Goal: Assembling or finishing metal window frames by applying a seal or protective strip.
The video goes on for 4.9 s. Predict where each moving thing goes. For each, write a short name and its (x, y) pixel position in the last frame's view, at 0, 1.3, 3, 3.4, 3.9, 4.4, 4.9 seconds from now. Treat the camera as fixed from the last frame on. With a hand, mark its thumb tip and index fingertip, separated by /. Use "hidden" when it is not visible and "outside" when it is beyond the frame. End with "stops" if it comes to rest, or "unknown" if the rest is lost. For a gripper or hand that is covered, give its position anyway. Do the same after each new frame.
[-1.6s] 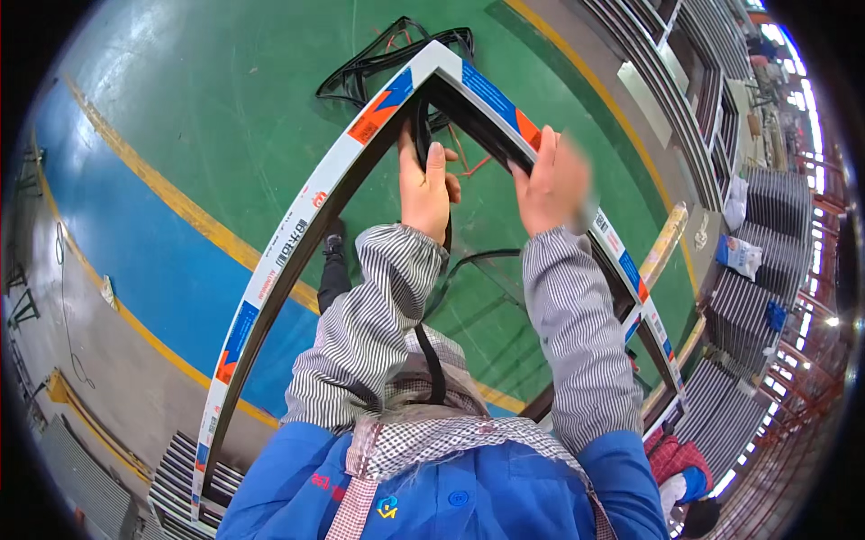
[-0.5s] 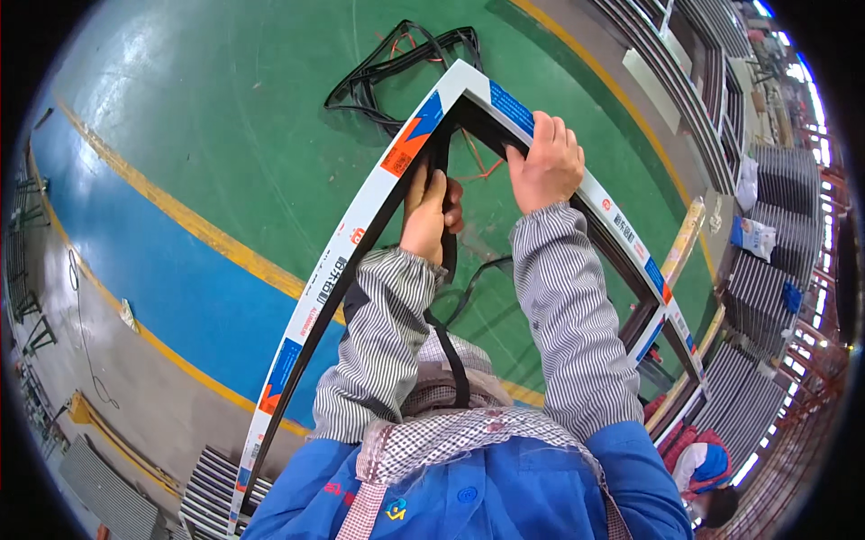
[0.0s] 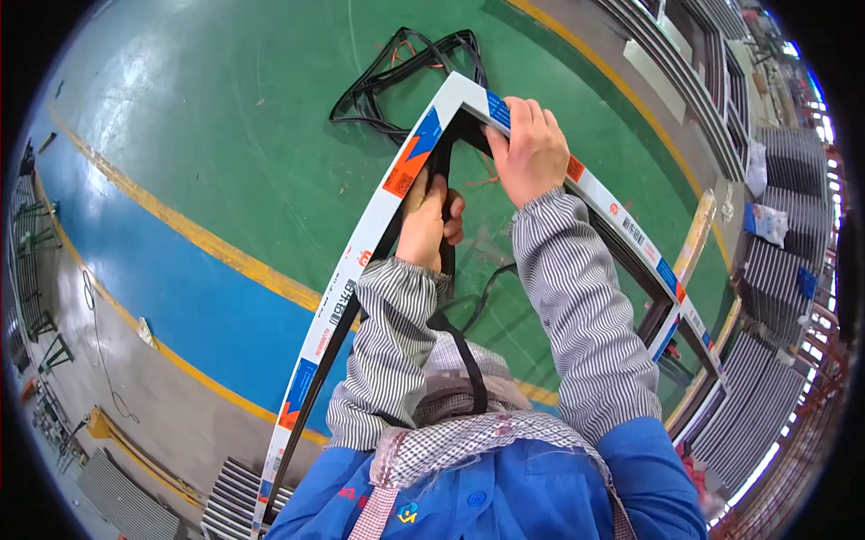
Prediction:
black rubber seal strip: (443, 155) (442, 154) (378, 301) (326, 349) (319, 356) (335, 325) (341, 316)
left hand: (441, 179)/(440, 160) (438, 174)/(431, 161) (337, 376)/(347, 364) (323, 401)/(308, 395) (316, 395)/(299, 392) (332, 343)/(298, 324) (330, 323)/(303, 294)
right hand: (492, 125)/(509, 99) (473, 132)/(490, 92) (363, 294)/(345, 325) (344, 319)/(351, 323) (336, 309)/(341, 309) (342, 305)/(343, 303) (339, 293)/(306, 288)

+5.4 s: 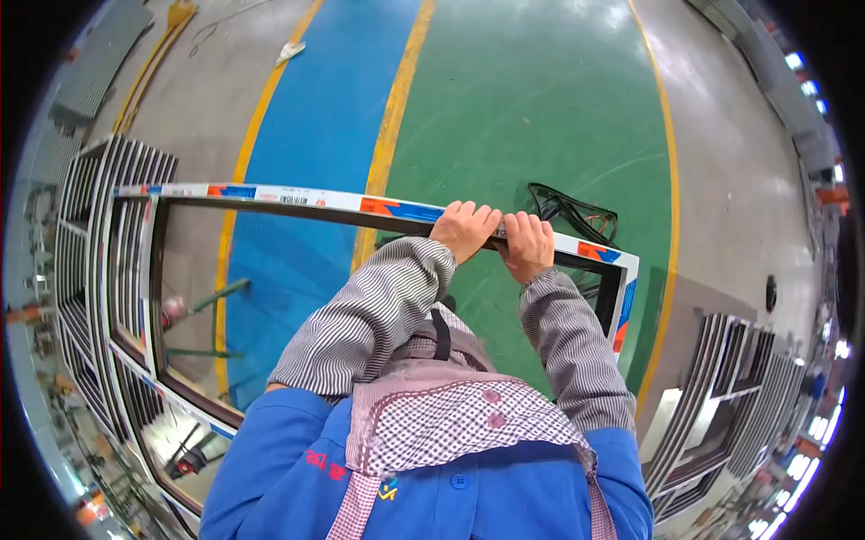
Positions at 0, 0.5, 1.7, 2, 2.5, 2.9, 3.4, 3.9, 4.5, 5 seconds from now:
black rubber seal strip: (495, 243) (418, 237) (174, 271) (138, 237) (183, 193) (182, 194) (201, 196) (203, 194) (202, 195) (194, 207)
left hand: (487, 227)/(493, 213) (379, 242)/(399, 234) (219, 303)/(211, 304) (149, 289)/(139, 290) (184, 236)/(194, 237) (182, 235)/(194, 234) (212, 190)/(218, 196) (212, 191)/(216, 194) (212, 187)/(215, 192) (193, 208)/(198, 207)
right hand: (502, 240)/(508, 223) (478, 231)/(479, 199) (154, 252)/(163, 248) (177, 218)/(182, 215) (217, 207)/(225, 198) (213, 202)/(220, 198) (209, 206)/(211, 194) (210, 193)/(207, 168) (209, 194)/(198, 170) (210, 194)/(200, 171)

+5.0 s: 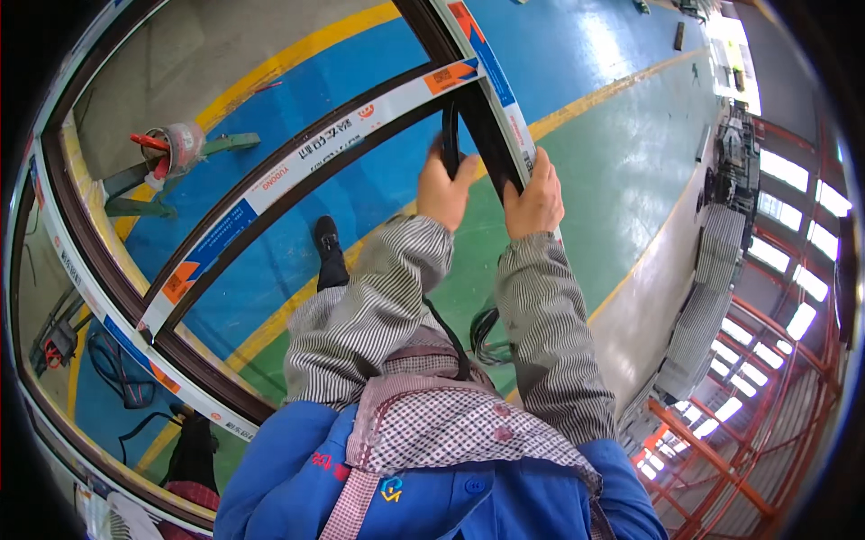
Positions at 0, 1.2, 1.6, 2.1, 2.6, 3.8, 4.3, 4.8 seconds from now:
black rubber seal strip: (451, 132) (441, 113) (440, 107) (439, 103) (362, 154) (230, 237) (283, 190) (292, 187)
left hand: (472, 156)/(456, 142) (431, 129)/(433, 117) (425, 118)/(429, 105) (420, 115)/(423, 107) (328, 179)/(338, 175) (201, 295)/(196, 289) (257, 206)/(239, 162) (264, 177)/(254, 159)
right hand: (506, 179)/(536, 148) (489, 111)/(514, 95) (483, 97)/(506, 85) (473, 105)/(510, 89) (331, 228)/(324, 241) (289, 183)/(295, 186) (302, 204)/(302, 192) (295, 173)/(272, 145)

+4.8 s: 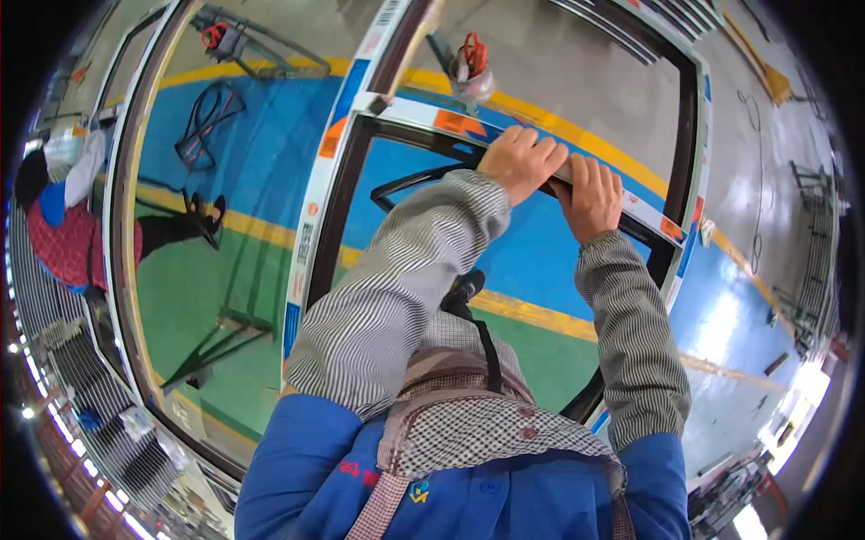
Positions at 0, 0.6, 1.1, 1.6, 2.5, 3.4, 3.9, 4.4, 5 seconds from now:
black rubber seal strip: (551, 186) (412, 184) (377, 124) (373, 130) (388, 200) (323, 311) (325, 286) (320, 286) (319, 282)
left hand: (548, 163)/(559, 149) (418, 244)/(416, 243) (373, 184)/(378, 172) (377, 179)/(378, 163) (368, 172)/(380, 168) (329, 364)/(324, 363) (332, 311)/(297, 286) (324, 290)/(290, 260) (326, 282)/(289, 258)
right hand: (557, 183)/(573, 156) (439, 192)/(412, 166) (443, 166)/(416, 141) (404, 131)/(401, 93) (402, 269)/(402, 255) (328, 272)/(333, 268) (329, 271)/(332, 267) (316, 261)/(293, 252) (318, 263)/(300, 253)

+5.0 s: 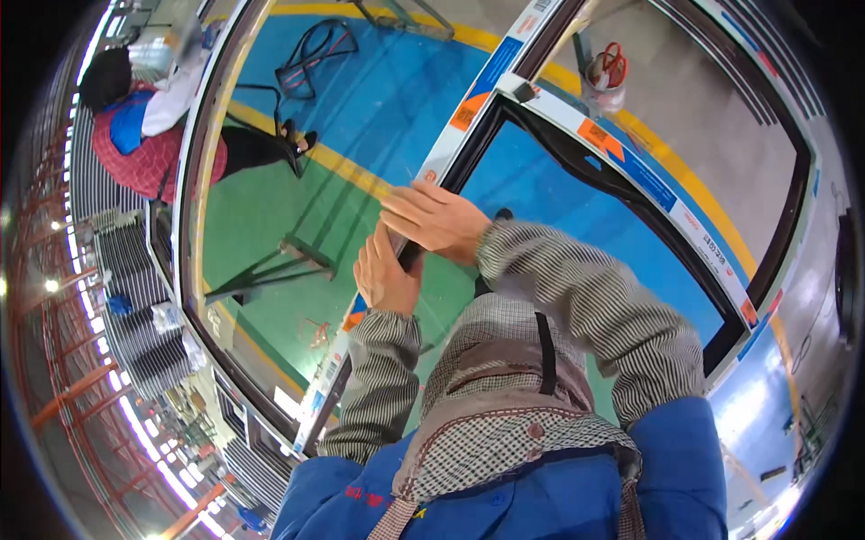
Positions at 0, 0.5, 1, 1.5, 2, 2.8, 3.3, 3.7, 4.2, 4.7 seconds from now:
black rubber seal strip: (409, 251) (502, 116) (498, 118) (507, 114) (562, 157) (562, 157) (562, 157) (394, 375) (344, 390) (306, 397)
red hand tool: (611, 59) (611, 59) (611, 59) (611, 59) (588, 57) (490, 56) (454, 140) (338, 399) stops
left hand: (414, 251)/(382, 216) (491, 109)/(465, 83) (476, 123)/(450, 94) (484, 110)/(455, 83) (515, 124)/(501, 102) (445, 338)/(442, 316) (396, 412)/(389, 398) (391, 437)/(381, 437) (349, 471)/(345, 465) (329, 480)/(325, 475)
right hand: (413, 231)/(397, 217) (478, 140)/(481, 136) (496, 166)/(489, 157) (559, 248)/(549, 240) (619, 91)/(629, 74) (594, 112)/(571, 64) (567, 165)/(574, 117) (409, 364)/(393, 342) (351, 419)/(333, 412) (332, 433)/(317, 428)

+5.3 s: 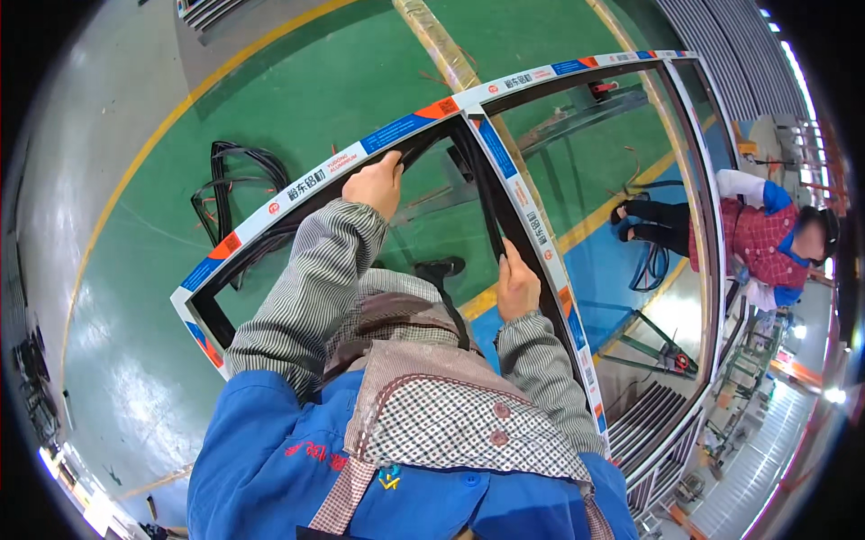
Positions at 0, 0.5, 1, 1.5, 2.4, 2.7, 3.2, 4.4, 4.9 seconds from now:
black rubber seal strip: (457, 127) (478, 146) (494, 167) (498, 167) (502, 168) (500, 155) (511, 200) (435, 165) (446, 171)
left hand: (400, 165)/(395, 157) (486, 202)/(482, 201) (500, 198)/(494, 209) (505, 198)/(502, 214) (506, 199)/(499, 211) (507, 213)/(503, 192) (497, 183)/(522, 171) (418, 172)/(422, 168) (420, 183)/(428, 184)
right hand: (504, 258)/(506, 239) (515, 249)/(516, 239) (532, 255)/(539, 239) (515, 234)/(545, 201) (512, 219)/(541, 186) (515, 215)/(541, 190) (504, 203)/(531, 185) (487, 161)/(512, 146) (490, 159)/(514, 145)

